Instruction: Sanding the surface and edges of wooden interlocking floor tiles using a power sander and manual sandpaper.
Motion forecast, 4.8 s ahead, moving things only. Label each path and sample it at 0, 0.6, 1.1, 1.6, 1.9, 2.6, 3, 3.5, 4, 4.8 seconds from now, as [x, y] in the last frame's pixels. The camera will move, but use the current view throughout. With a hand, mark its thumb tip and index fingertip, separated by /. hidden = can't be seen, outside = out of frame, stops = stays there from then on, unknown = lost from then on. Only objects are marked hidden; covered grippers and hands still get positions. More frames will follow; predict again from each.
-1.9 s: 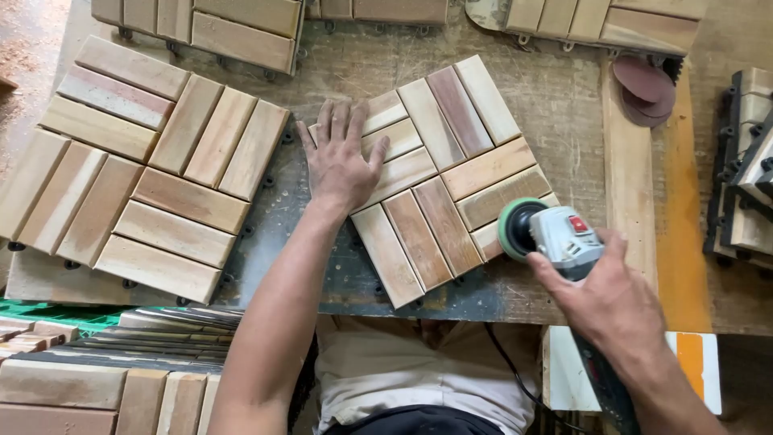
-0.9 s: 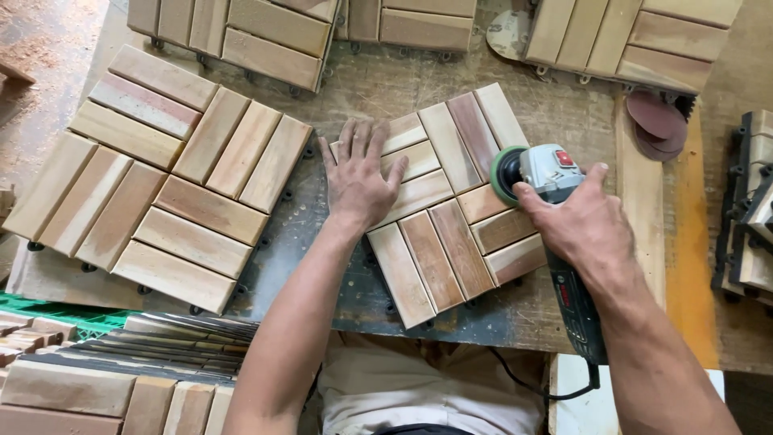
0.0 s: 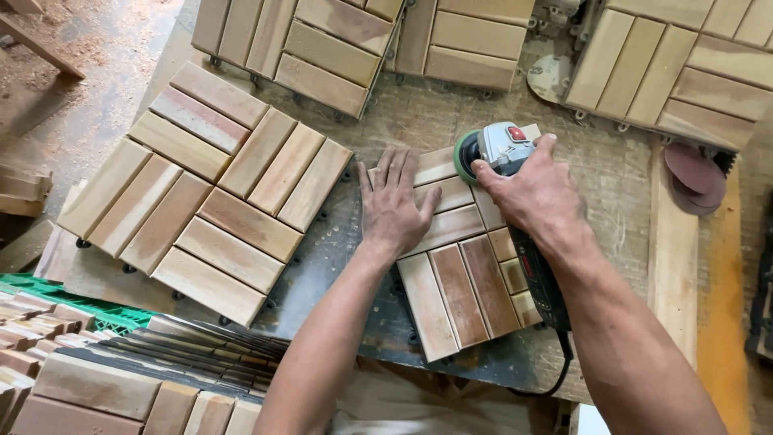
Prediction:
angle grinder with sanding pad: [523, 213] [581, 198] [631, 280] [548, 322] [553, 320] [545, 341] [619, 297] [536, 319] [501, 388] [691, 369]
left hand: [440, 191]/[417, 154] [438, 191]/[418, 154] [438, 190]/[417, 152] [435, 189]/[416, 154] [429, 186]/[418, 155] [429, 185]/[418, 152] [427, 185]/[418, 154] [425, 184]/[417, 152] [419, 182]/[414, 149] [419, 183]/[417, 154]
right hand: [483, 163]/[545, 141] [545, 138]/[626, 129] [598, 217]/[677, 217] [503, 280]/[557, 256] [506, 275]/[564, 255] [498, 296]/[552, 274] [582, 234]/[655, 230] [484, 276]/[545, 252] [451, 373]/[507, 320] [683, 303]/[689, 326]

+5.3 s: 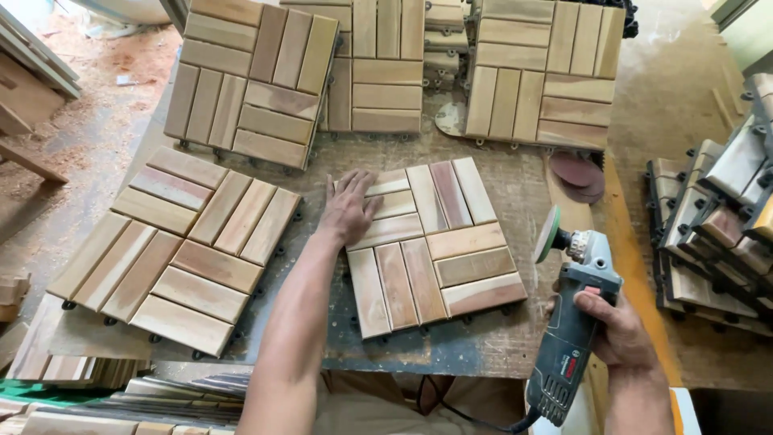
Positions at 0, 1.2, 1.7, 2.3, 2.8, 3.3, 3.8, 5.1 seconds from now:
angle grinder with sanding pad: [576, 308] [543, 279] [553, 266] [553, 272] [554, 247] [557, 241] stops
left hand: [380, 197]/[375, 174] [450, 257]/[427, 215] [451, 257]/[426, 214] [454, 256]/[431, 215] [450, 254]/[428, 214] [447, 207]/[425, 180] [459, 152]/[450, 133] [452, 125]/[451, 121]
right hand: [579, 297]/[565, 281] [579, 257]/[515, 251] [582, 253]/[524, 236] [541, 327]/[559, 310] [538, 299]/[580, 280] [476, 176]/[485, 159] [477, 152]/[491, 152] [477, 146]/[483, 151]

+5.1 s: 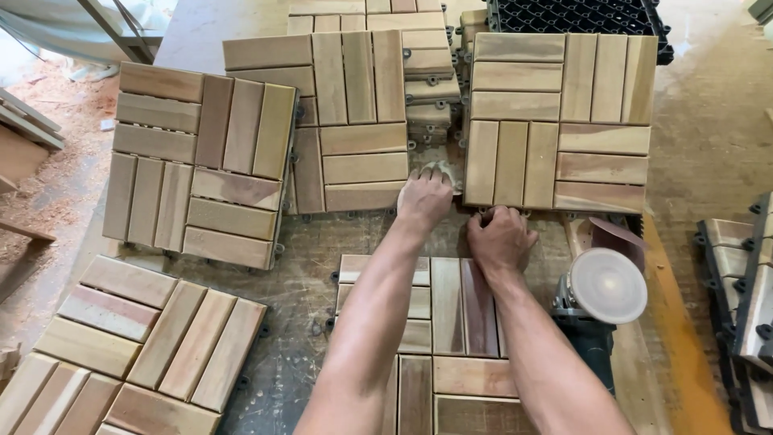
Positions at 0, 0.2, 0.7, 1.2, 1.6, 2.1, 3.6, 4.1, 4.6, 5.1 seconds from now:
worn beige sandpaper disc: [437, 179] [436, 187] [435, 246] [451, 349] [463, 399] [451, 410] [422, 429] outside [431, 308] [429, 324]
left hand: [445, 188]/[444, 182] [441, 210]/[436, 212] [416, 257]/[417, 251] [438, 343]/[443, 325] [449, 390]/[427, 352] [384, 365]/[337, 341] [401, 348]/[370, 316] [402, 349]/[371, 310] [408, 353]/[379, 313] [411, 349]/[381, 310]
right hand: [476, 220]/[485, 223] [476, 217]/[485, 221] [475, 229]/[474, 222] [472, 330]/[456, 324] [467, 380]/[476, 364] [441, 393]/[452, 383] [419, 414]/[434, 417] outside [433, 281]/[442, 278] [427, 299]/[433, 292]

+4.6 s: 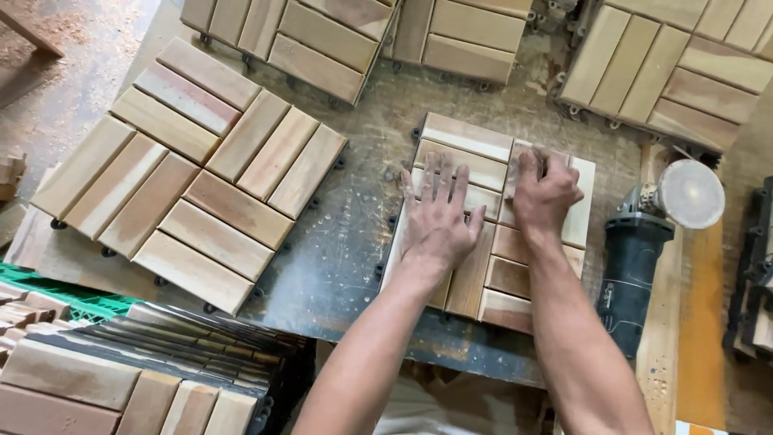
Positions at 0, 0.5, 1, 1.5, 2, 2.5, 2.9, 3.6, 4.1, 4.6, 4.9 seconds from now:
wooden slatted floor tile: [498, 224] [499, 223] [498, 221] [497, 222] [498, 223] [501, 224] [501, 221] [492, 227] [448, 231] [468, 240] [470, 240]
worn beige sandpaper disc: [522, 173] [513, 188] [491, 303] [503, 248] [519, 151] [504, 231] [489, 304] [560, 288] [446, 370] [492, 299] [484, 167]
left hand: [487, 209]/[467, 168] [489, 207]/[468, 166] [488, 210]/[466, 161] [487, 210]/[466, 169] [486, 209]/[467, 168] [485, 209]/[466, 164] [486, 207]/[468, 165] [475, 239]/[437, 199] [434, 172]/[409, 145] [471, 181]/[465, 146] [462, 181]/[447, 147]
right hand: [528, 150]/[533, 153] [514, 168]/[517, 165] [488, 289]/[496, 277] [498, 229]/[511, 228] [519, 131]/[527, 126] [500, 213]/[507, 209] [488, 289]/[496, 280] [569, 266]/[581, 259] [448, 353]/[451, 331] [495, 289]/[491, 271] [474, 153]/[480, 150]

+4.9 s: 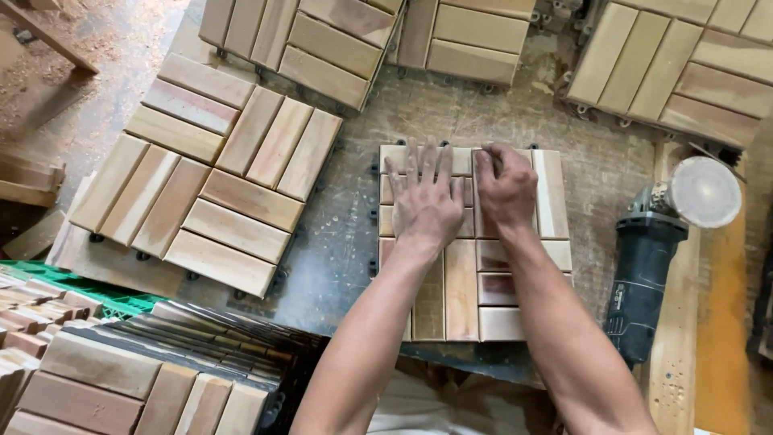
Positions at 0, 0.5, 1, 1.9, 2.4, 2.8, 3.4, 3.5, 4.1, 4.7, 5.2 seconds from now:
worn beige sandpaper disc: [488, 167] [482, 205] [485, 300] [488, 246] [488, 170] [493, 212] [478, 292] [478, 299] [491, 248] [491, 225] [507, 188]
right hand: [477, 153]/[484, 150] [477, 192]/[480, 185] [475, 291]/[483, 279] [488, 228]/[498, 217] [476, 161]/[478, 158] [485, 200]/[482, 195] [470, 281]/[472, 274] [471, 293]/[476, 280] [484, 232]/[498, 220] [497, 208]/[501, 203] [507, 174]/[513, 176]

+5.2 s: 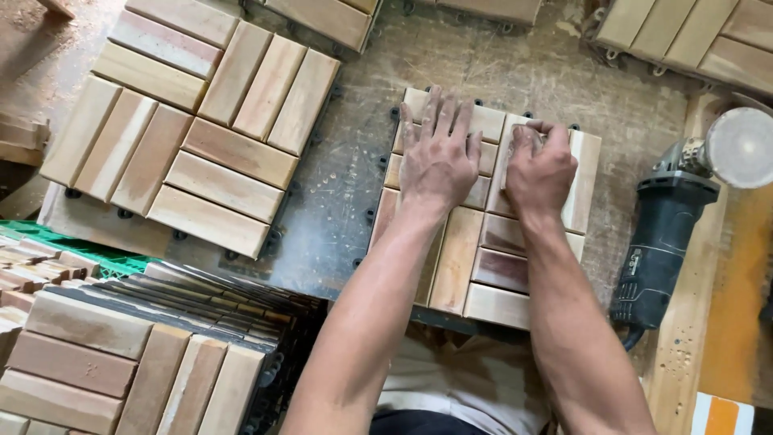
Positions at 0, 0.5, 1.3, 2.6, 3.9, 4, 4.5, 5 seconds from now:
worn beige sandpaper disc: [522, 143] [510, 151] [469, 312] [524, 332] [501, 139] [500, 165] [506, 260] [507, 311]
left hand: [480, 135]/[470, 99] [482, 134]/[471, 98] [480, 136]/[469, 100] [439, 207]/[389, 162] [468, 138]/[464, 106] stops
right hand: [523, 126]/[529, 129] [505, 134]/[508, 139] [470, 294]/[475, 287] [524, 324]/[522, 318] [488, 122]/[492, 126] [487, 146]/[493, 149] [493, 246]/[499, 242] [492, 302]/[502, 293]

